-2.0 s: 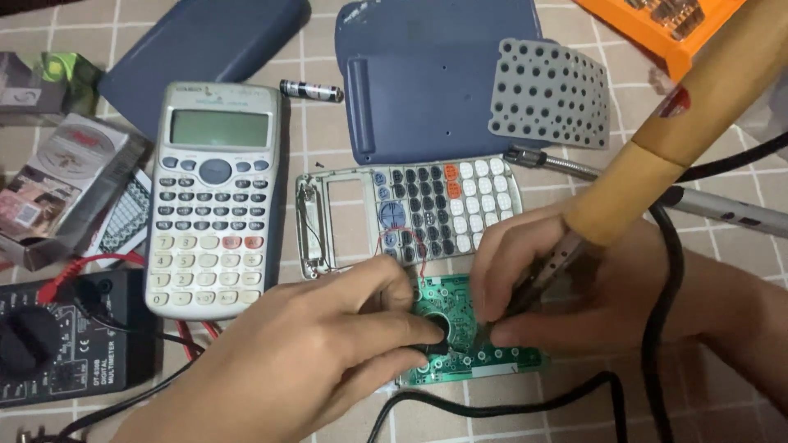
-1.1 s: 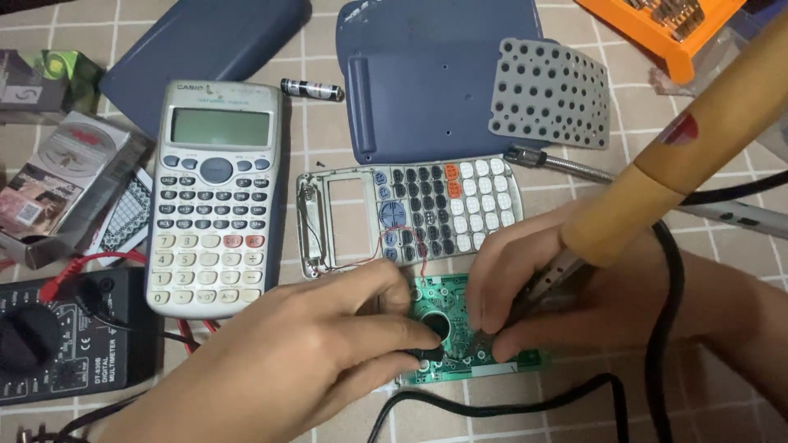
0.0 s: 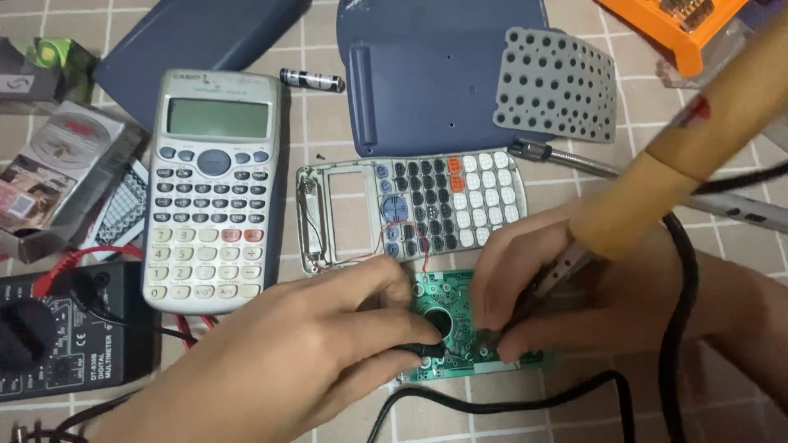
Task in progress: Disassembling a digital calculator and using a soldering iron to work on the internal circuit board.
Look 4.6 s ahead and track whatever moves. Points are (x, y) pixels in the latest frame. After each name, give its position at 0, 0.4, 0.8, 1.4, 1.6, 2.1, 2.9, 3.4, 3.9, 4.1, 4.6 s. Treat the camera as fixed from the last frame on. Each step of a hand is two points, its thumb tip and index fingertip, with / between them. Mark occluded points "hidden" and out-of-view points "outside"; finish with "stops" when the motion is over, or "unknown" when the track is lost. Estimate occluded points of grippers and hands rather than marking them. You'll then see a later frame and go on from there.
soldering iron with wooden handle: (640, 194) (659, 175) (695, 156) (703, 182) (707, 192) (666, 159) (637, 146) (633, 152) (633, 155) (634, 150) (676, 96)
left hand: (417, 357)/(440, 335) (424, 349)/(441, 327) (426, 340)/(443, 321) (427, 331)/(437, 314) (427, 332)/(439, 311) (425, 331)/(437, 311) (427, 333)/(432, 315) (424, 335)/(432, 317) (427, 333)/(439, 316) (428, 333)/(437, 315) (434, 332)/(436, 300)
right hand: (498, 361)/(490, 332) (501, 331)/(496, 318) (510, 291)/(496, 260) (515, 273)/(514, 224) (512, 270)/(503, 236) (509, 332)/(521, 287) (491, 318)/(500, 283) (494, 324)/(498, 287) (495, 330)/(495, 287) (495, 324)/(496, 287) (511, 281)/(520, 250)

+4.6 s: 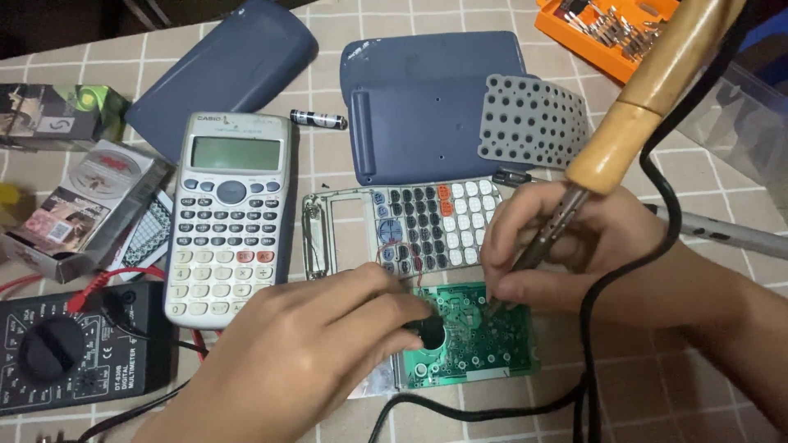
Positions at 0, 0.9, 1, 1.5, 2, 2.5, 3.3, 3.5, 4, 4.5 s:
soldering iron with wooden handle: (621, 135) (629, 142) (627, 146) (615, 129) (627, 144) (635, 171) (632, 183) (638, 160) (629, 157) (626, 159)
left hand: (424, 341)/(426, 313) (417, 335)/(429, 314) (420, 336)/(431, 315) (418, 326)/(419, 296) (410, 314)/(414, 286) (403, 307)/(411, 288) stops
right hand: (494, 295)/(500, 267) (491, 294)/(499, 262) (490, 295)/(494, 264) (496, 294)/(503, 259) (488, 280)/(496, 258) (490, 294)/(491, 271) (485, 298)/(480, 275) (489, 285)/(492, 265) (484, 280)/(488, 263) (484, 283)/(486, 264)

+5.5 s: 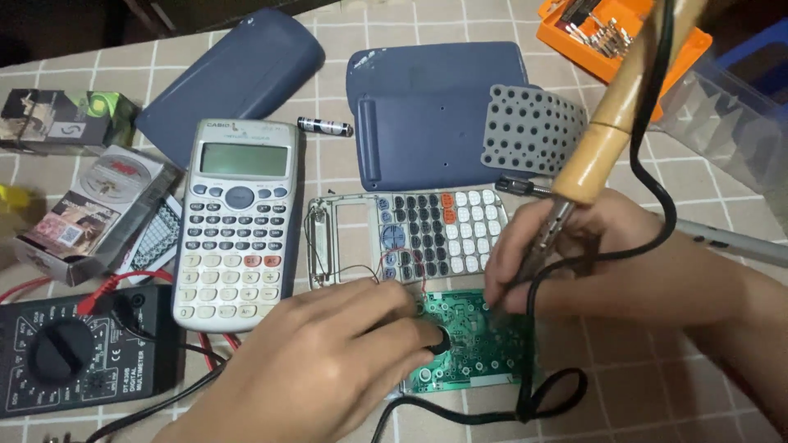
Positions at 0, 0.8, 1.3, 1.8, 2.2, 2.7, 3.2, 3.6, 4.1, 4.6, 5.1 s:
soldering iron with wooden handle: (600, 148) (576, 178) (577, 181) (574, 185) (571, 182) (574, 174) (579, 176) (584, 173) (580, 177) (569, 168) (567, 172)
left hand: (433, 350)/(426, 340) (445, 390)/(435, 340) (445, 389)/(437, 342) (454, 410)/(441, 350) (454, 424)/(439, 346) (450, 436)/(442, 340) (446, 393)/(437, 335) (430, 363)/(433, 333) (437, 374)/(436, 334) (461, 441)/(447, 346) outside/(446, 351)
right hand: (505, 306)/(498, 284) (487, 340)/(486, 302) (482, 337)/(482, 304) (482, 339)/(479, 301) (483, 339)/(480, 304) (482, 334)/(483, 301) (481, 326)/(484, 299) (483, 324)/(483, 296) (482, 324)/(483, 298) (489, 315)/(490, 288) (494, 330)/(489, 288)

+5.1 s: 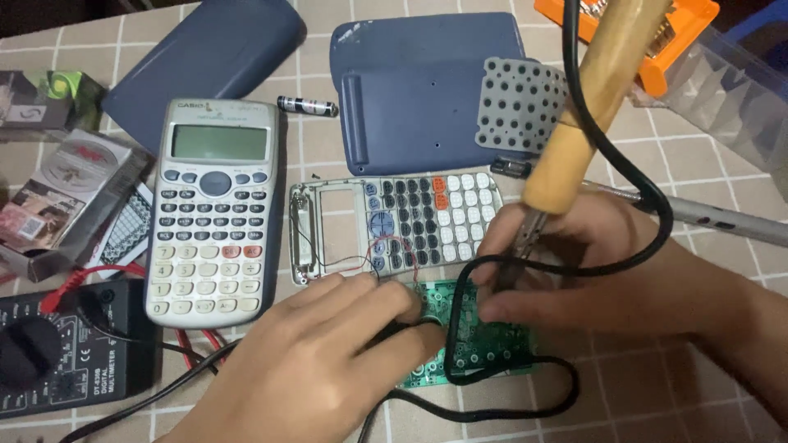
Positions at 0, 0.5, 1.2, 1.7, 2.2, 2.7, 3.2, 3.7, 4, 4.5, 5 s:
soldering iron with wooden handle: (568, 154) (619, 165) (637, 151) (633, 95) outside (692, 293) (730, 333) (711, 239) (741, 228) (690, 229) (717, 210)
left hand: outside/(438, 347) outside/(438, 340) (442, 429)/(435, 344) (406, 338)/(430, 335) (406, 342)/(430, 337) (406, 351)/(428, 333) (402, 348)/(424, 337) (411, 347)/(429, 338) stops
right hand: (489, 323)/(484, 279) (509, 345)/(501, 302) (668, 408)/(631, 337) (574, 254)/(575, 255) (727, 99)/(751, 112) (504, 310)/(481, 276) (565, 389)/(522, 368) (541, 354)/(541, 340) (584, 379)/(591, 361) (523, 338)/(520, 323) (542, 326)/(550, 311)

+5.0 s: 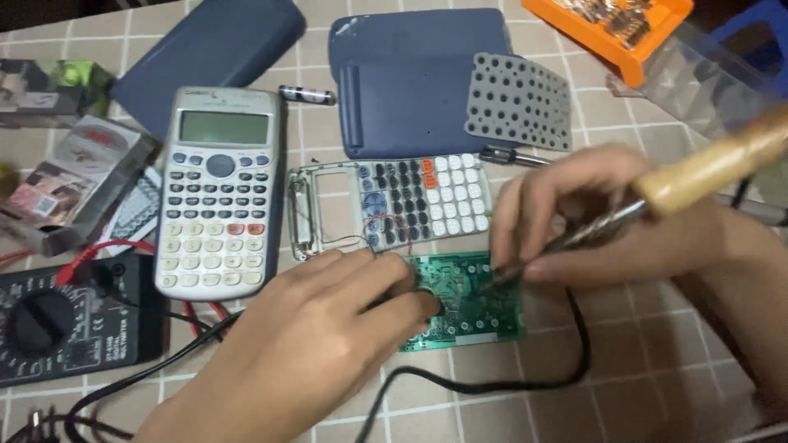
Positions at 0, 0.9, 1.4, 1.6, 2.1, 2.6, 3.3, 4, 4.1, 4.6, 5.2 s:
soldering iron with wooden handle: (687, 180) (659, 135) (659, 191) (656, 192) (653, 198) (664, 190) (657, 197) (667, 191) (668, 187) (687, 186) (660, 205)
left hand: (413, 317)/(426, 314) (415, 320)/(428, 309) (410, 323)/(430, 312) (410, 319)/(431, 311) (412, 317)/(429, 314) (426, 312)/(431, 305) (425, 313)/(433, 309) (428, 314)/(431, 310) (431, 312)/(431, 308) (423, 300)/(426, 292) (399, 319)/(428, 299)
right hand: (533, 294)/(540, 279) (542, 291)/(559, 273) (514, 296)/(518, 282) (512, 300)/(510, 284) (512, 300)/(514, 287) (514, 293)/(517, 279) (510, 294)/(508, 284) (511, 287)/(513, 278) (513, 285)/(512, 274) (521, 298)/(527, 282) (501, 296)/(498, 284)

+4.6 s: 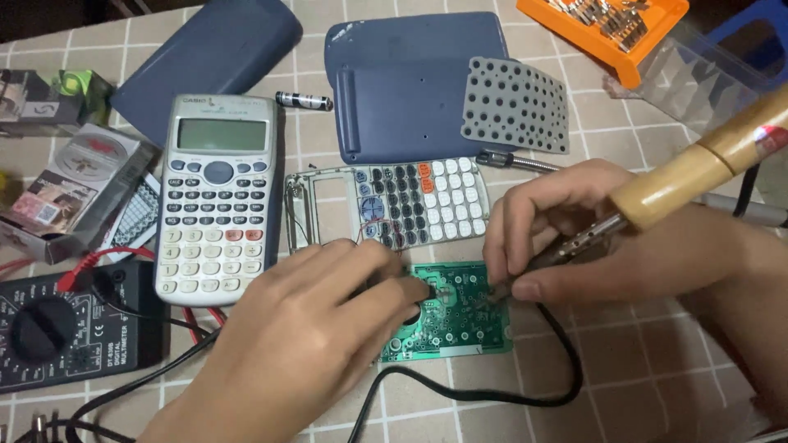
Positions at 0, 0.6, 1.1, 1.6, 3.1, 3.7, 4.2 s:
soldering iron with wooden handle: (671, 185) (646, 203) (641, 208) (642, 210) (658, 220) (663, 190) (649, 202)
left hand: (415, 301)/(417, 293) (392, 319)/(420, 300) (392, 317)/(419, 297) (392, 318)/(420, 297) (405, 317)/(425, 308) (412, 322)/(429, 312) (411, 326)/(429, 314)
right hand: (511, 298)/(516, 281) (492, 296)/(489, 284) (492, 303)/(487, 287) (492, 305)/(489, 289) (508, 310)/(509, 298) (527, 302)/(528, 288) (505, 306)/(509, 290)

